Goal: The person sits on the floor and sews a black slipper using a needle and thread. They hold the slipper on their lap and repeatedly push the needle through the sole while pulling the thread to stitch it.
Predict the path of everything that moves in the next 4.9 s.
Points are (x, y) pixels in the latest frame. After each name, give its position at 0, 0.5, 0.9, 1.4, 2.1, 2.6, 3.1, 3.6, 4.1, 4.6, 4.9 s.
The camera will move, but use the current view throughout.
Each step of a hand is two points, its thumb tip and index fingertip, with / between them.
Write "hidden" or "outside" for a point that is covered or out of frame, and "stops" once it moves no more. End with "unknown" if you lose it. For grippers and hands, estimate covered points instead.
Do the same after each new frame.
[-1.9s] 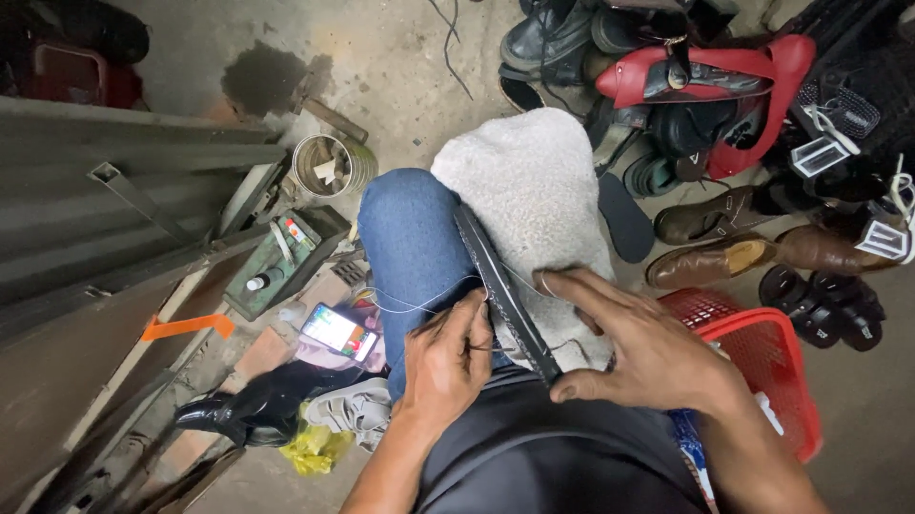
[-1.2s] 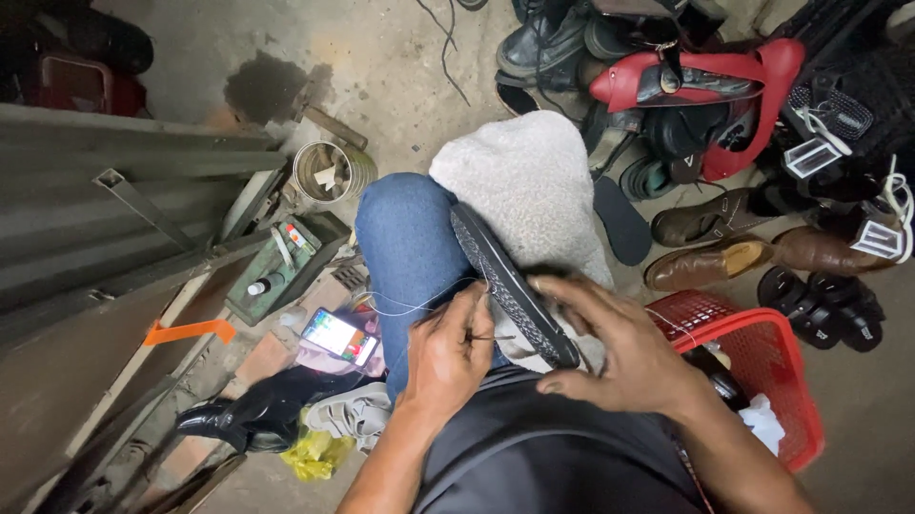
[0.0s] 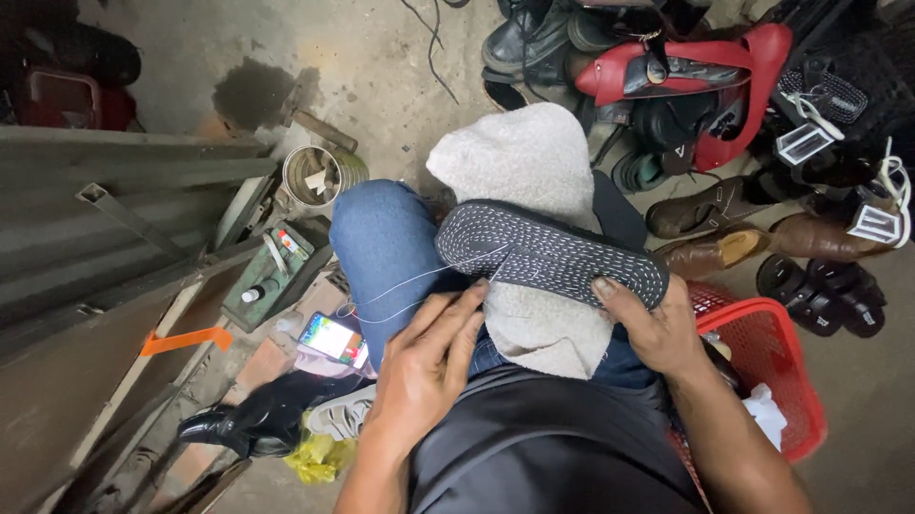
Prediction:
black slipper with white-stitched sole: (550, 256) (550, 257) (551, 261) (505, 296) (463, 312) (469, 308) (442, 319) (506, 296) (514, 277) stops
sewing awl needle: (489, 277) (491, 276) (484, 277) (465, 274) (440, 271) (444, 273) (369, 320) (442, 300) (459, 277) (451, 281) (445, 298)
white thread: (407, 283) (410, 283) (407, 281) (453, 270) (483, 282) (481, 279) (469, 288) (452, 288) (404, 291) (401, 290) (464, 267)
left hand: (478, 322)/(481, 289) (478, 318)/(485, 285) (468, 319)/(481, 284) (444, 290)/(473, 282) (438, 277)/(441, 299) (446, 278)/(442, 302) (401, 326)/(366, 338) (479, 314)/(441, 306) (466, 290)/(465, 267) (453, 277)/(445, 272) (463, 298)/(463, 303)
right hand: (606, 290)/(603, 304) (605, 289)/(605, 308) (594, 304)/(596, 311) (510, 350)/(510, 291) (500, 294)/(495, 290) (495, 280)/(469, 254) (508, 325)/(515, 322) (512, 353)/(515, 275) (538, 322)/(538, 285) (540, 316)/(547, 302) (537, 316)/(543, 310)

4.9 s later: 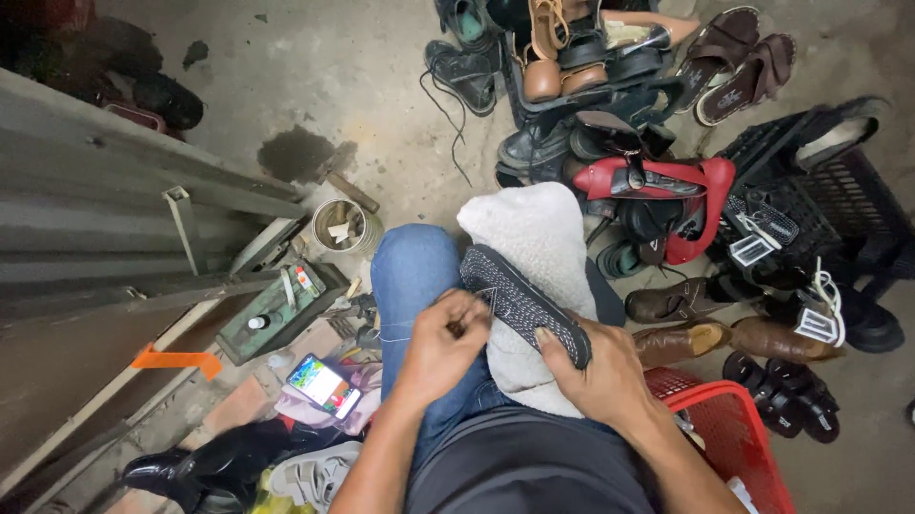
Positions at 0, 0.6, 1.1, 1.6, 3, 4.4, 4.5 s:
black slipper with white-stitched sole: (523, 306) (521, 299) (513, 296) (514, 302) (557, 325) (554, 247) (562, 242)
sewing awl needle: (463, 323) (187, 382) (482, 309) (487, 305) (515, 359) (496, 248) (495, 229)
white thread: (483, 297) (380, 316) (419, 313) (509, 325) (514, 362) (505, 251) (502, 284)
left hand: (479, 325)/(479, 329) (215, 358)/(189, 354) (481, 327)/(488, 307) (482, 322)/(487, 296) (511, 362)/(523, 327) (496, 268)/(502, 246) (493, 258)/(498, 229)
right hand: (547, 340)/(550, 341) (545, 332)/(549, 328) (532, 337)/(536, 323) (666, 330)/(637, 346) (568, 370)/(585, 360) (559, 258)/(566, 274) (569, 251)/(577, 274)

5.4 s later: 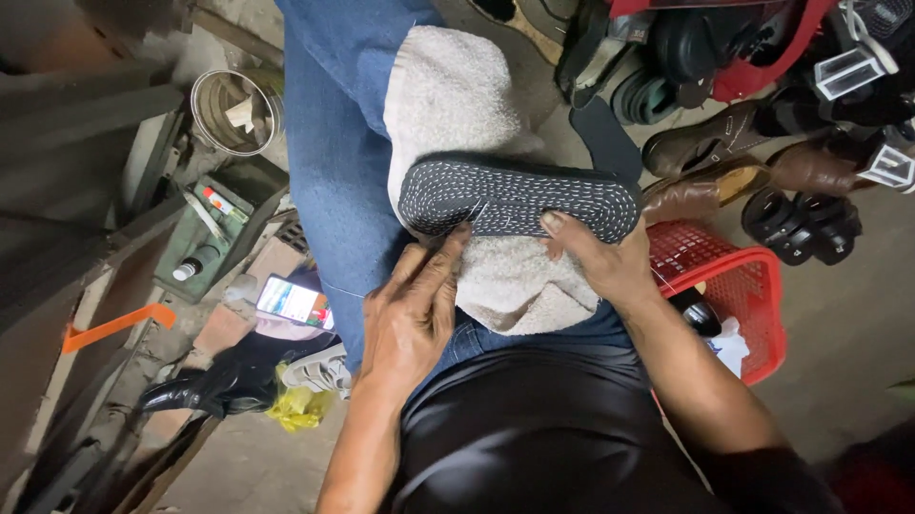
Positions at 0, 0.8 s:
black slipper with white-stitched sole: (518, 200) (465, 256)
sewing awl needle: (463, 226) (418, 253)
white thread: (350, 293) (418, 314)
left hand: (451, 263)/(474, 231) (382, 289)/(422, 264)
right hand: (550, 222)/(552, 249) (463, 281)/(475, 269)

